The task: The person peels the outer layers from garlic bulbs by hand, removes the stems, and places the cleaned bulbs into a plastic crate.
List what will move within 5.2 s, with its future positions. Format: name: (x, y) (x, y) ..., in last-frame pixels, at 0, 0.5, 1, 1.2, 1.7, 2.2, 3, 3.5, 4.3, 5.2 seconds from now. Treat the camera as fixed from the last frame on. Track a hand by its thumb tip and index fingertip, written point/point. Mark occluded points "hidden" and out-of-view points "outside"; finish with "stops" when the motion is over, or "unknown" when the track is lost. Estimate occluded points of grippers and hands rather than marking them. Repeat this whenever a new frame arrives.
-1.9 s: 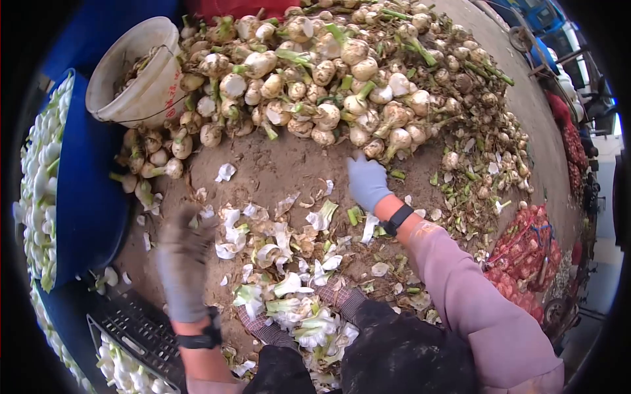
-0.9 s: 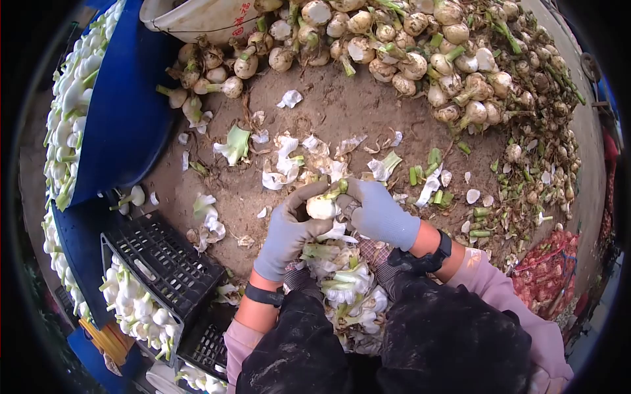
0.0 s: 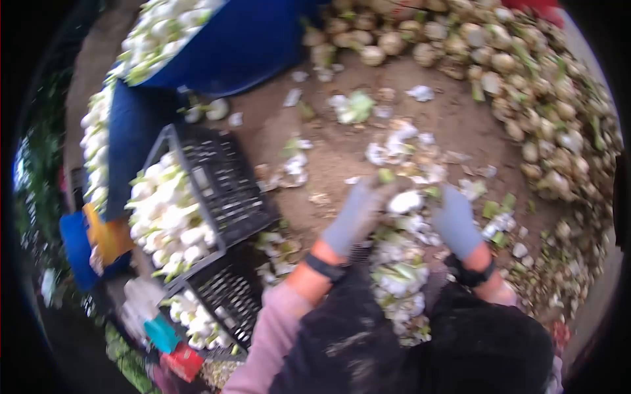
large garlic bulb with long green stem: hidden hidden hidden (500, 163) (424, 198) (421, 184) (404, 179) (375, 157) (368, 141) hidden
pale garlic bulb with green stem: hidden hidden (544, 137) (501, 145) (370, 118) (370, 118) (370, 118) (370, 118) (370, 118) (358, 137)
left hand: (405, 186)/(409, 187) (199, 39)/(246, 2) (430, 170)/(423, 154) (456, 192)/(457, 149) (425, 211)/(434, 179) (431, 201)/(423, 161) (409, 179)/(407, 173) (347, 134)/(375, 132) (373, 156)/(362, 142) (379, 150)/(377, 115)
right hand: (434, 201)/(430, 188) (455, 213)/(454, 188) (548, 151)/(548, 141) (509, 176)/(513, 163) (434, 195)/(435, 201) (438, 173)/(434, 191) (423, 186)/(419, 178) (424, 244)/(419, 238) (389, 155)/(390, 143) (391, 124)/(390, 121)

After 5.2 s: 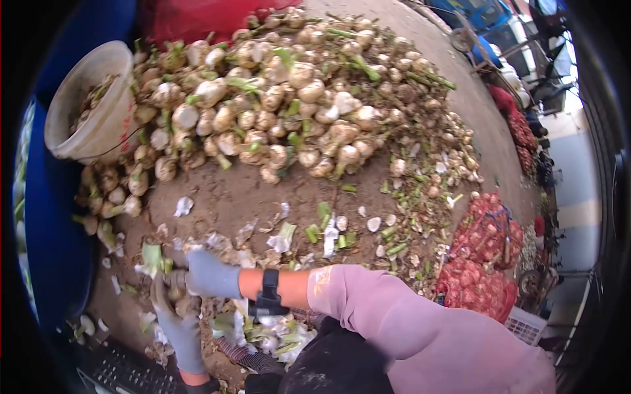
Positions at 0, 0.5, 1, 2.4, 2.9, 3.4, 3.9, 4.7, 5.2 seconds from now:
pale garlic bulb with green stem: (174, 283) (201, 312) (221, 287) hidden hidden hidden hidden hidden hidden
garlic bulb with thick green stem: (270, 173) (270, 173) (270, 173) (239, 227) (234, 293) (224, 288) (212, 298) hidden hidden
dirty garlic bulb with green stem: hidden hidden hidden (266, 178) (266, 178) (266, 178) (266, 178) (249, 163) (221, 283)
left hand: (184, 297)/(159, 276) (237, 313)/(204, 289) (241, 297)/(216, 274) (237, 273)/(214, 249) (247, 300)/(224, 281) (213, 297)/(214, 272) (183, 292)/(197, 276) (157, 275)/(149, 250) (232, 289)/(209, 270)
right hand: (171, 276)/(171, 269) (228, 297)/(232, 297) (245, 287)/(240, 277) (247, 226)/(244, 213) (239, 284)/(247, 283) (239, 285)/(236, 276) (261, 287)/(254, 280) (259, 185)/(256, 173) (240, 276)/(236, 271)

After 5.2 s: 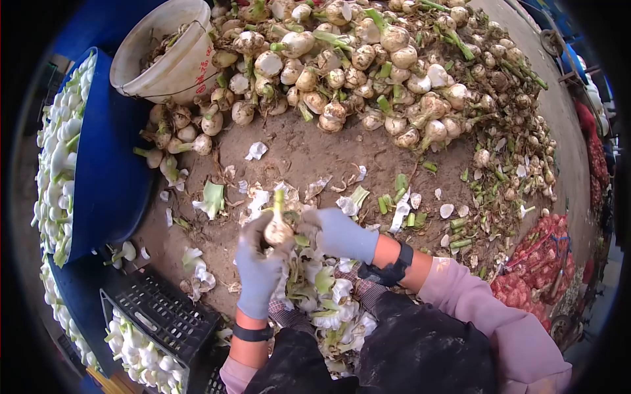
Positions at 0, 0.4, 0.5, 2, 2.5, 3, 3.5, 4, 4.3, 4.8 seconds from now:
dirty garlic bulb with green stem: (278, 232) (285, 238) (283, 239) (73, 211) hidden hidden hidden hidden hidden hidden
small garlic bulb with green stem: (372, 119) (372, 119) (372, 119) (372, 119) (286, 175) (281, 233) (278, 234) (278, 240) (271, 246) hidden
left hand: (287, 241)/(268, 216) (294, 252)/(280, 221) (292, 252)/(278, 222) (91, 233)/(103, 194) (275, 217)/(256, 190) (284, 247)/(271, 222) (279, 243)/(264, 214) (279, 240)/(270, 223) (240, 237)/(262, 222) (175, 200)/(185, 176)
right hand: (300, 230)/(296, 224) (287, 224)/(296, 230) (288, 227)/(295, 236) (326, 188)/(316, 169) (287, 159)/(288, 154) (286, 227)/(292, 235) (285, 235)/(286, 228) (300, 246)/(295, 238) (321, 275)/(315, 268) (340, 121)/(328, 105)

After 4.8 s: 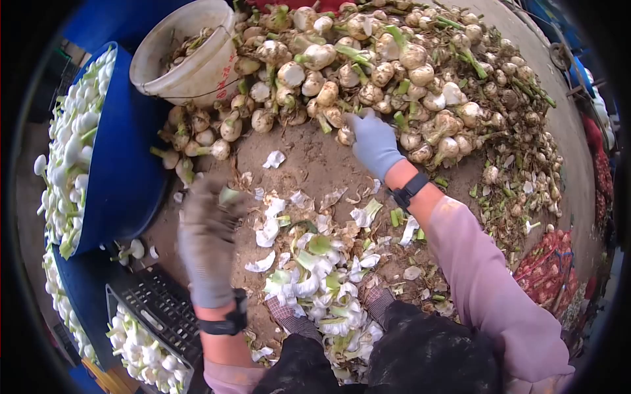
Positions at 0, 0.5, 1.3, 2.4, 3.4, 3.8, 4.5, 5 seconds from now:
garlic bulb with thin stem: (347, 135) (303, 246) (294, 244) (275, 249) (287, 242) (79, 198) hidden hidden
large garlic bulb with thick green stem: (387, 134) (387, 134) (387, 134) (387, 134) (387, 134) (387, 134) (309, 245) (304, 246)
left hand: (199, 203)/(209, 180) (308, 255)/(301, 229) (278, 244)/(293, 225) (276, 245)/(277, 235) (272, 246)/(283, 236) (109, 248)/(119, 209) (326, 256)/(306, 223) (315, 260)/(300, 227)
right hand: (359, 135)/(348, 119) (310, 233)/(318, 239) (319, 241)/(317, 228) (318, 268)/(315, 257) (312, 239)/(306, 226) (363, 211)/(358, 201) (321, 226)/(323, 229) (315, 232)/(318, 238)

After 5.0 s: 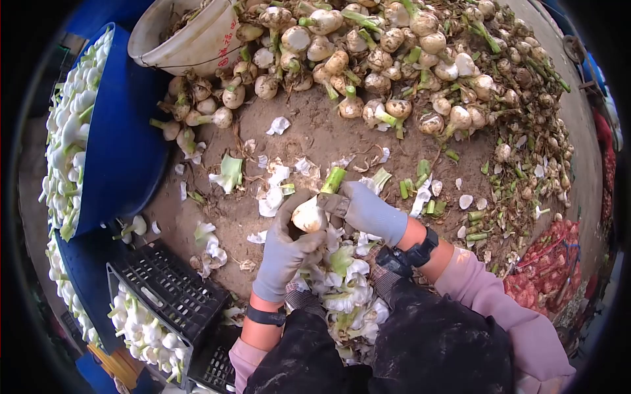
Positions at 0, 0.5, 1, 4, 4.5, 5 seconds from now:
heap of garlic peels: (345, 286) (345, 286) (345, 286) (352, 323) outside hidden
left hand: (319, 229)/(304, 194) (273, 218)/(296, 196) (281, 256)/(266, 240) (390, 311)/(384, 305) outside (386, 381)/(377, 367)
right hand: (319, 198)/(323, 206) (320, 224)/(320, 219) (300, 252)/(294, 250) unknown

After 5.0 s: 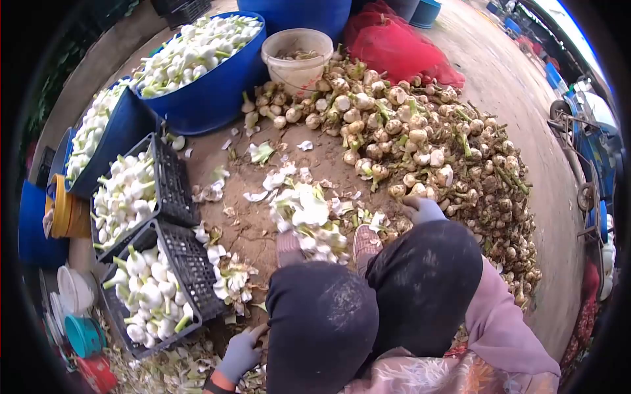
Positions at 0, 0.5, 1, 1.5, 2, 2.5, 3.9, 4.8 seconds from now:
brownish garlic bulb with leafy stem: hidden (328, 170) (300, 198) (298, 184) (303, 175) (303, 177) (299, 189) (304, 190)
left hand: (268, 347)/(268, 329) (305, 196)/(296, 173) (307, 207)/(296, 183) (300, 188)/(294, 173) (291, 167)/(306, 166) (310, 184)/(302, 168) (304, 192)/(300, 180) (313, 192)/(304, 179)
right hand: (400, 198)/(400, 190) (339, 164)/(334, 159) (306, 185)/(307, 194) (306, 176)/(308, 185) (316, 166)/(317, 176) (315, 170)/(314, 183) (318, 193)/(319, 192) (325, 202)/(318, 194)

